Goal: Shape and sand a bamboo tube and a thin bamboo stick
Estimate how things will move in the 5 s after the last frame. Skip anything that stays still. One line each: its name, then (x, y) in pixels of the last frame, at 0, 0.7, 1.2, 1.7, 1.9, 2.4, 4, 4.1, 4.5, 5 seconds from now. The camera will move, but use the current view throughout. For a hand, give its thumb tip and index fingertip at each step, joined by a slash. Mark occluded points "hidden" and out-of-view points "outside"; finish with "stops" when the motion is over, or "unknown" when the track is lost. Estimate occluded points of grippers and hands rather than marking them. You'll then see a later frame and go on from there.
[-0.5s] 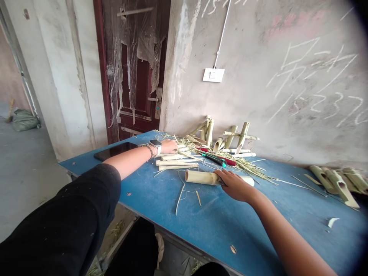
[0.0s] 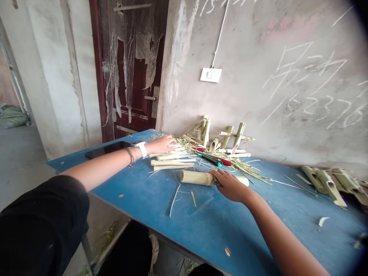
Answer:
thick bamboo tube: (214, 179) (204, 178) (208, 181) (222, 177) (227, 176) (227, 162) (236, 184) (238, 185) (241, 187) (243, 188)
dark sandpaper piece: (216, 181) (199, 182) (210, 183) (220, 179) (225, 178) (233, 167) (231, 183) (233, 185) (236, 188) (237, 192)
thin bamboo sliver: (174, 200) (174, 200) (178, 190) hidden hidden hidden hidden hidden hidden hidden
bunch of thin bamboo sticks: (171, 156) (168, 151) (168, 151) (168, 151) (168, 151) (168, 151) (166, 151) (163, 150) (166, 150) (170, 147)
left hand: (177, 149)/(176, 148) (181, 186)/(184, 181) (176, 183)/(176, 184) (174, 133)/(179, 127) (183, 149)/(192, 141) (203, 182)/(210, 170) (164, 152)/(174, 145) (167, 162)/(173, 155) (167, 167)/(168, 164) (179, 155)/(177, 156)
right hand: (221, 184)/(209, 173) (207, 183)/(194, 175) (215, 186)/(200, 177) (220, 183)/(212, 174) (225, 182)/(217, 172) (231, 171)/(228, 159) (234, 189)/(225, 180) (233, 190)/(225, 181) (236, 192)/(226, 182) (239, 193)/(227, 182)

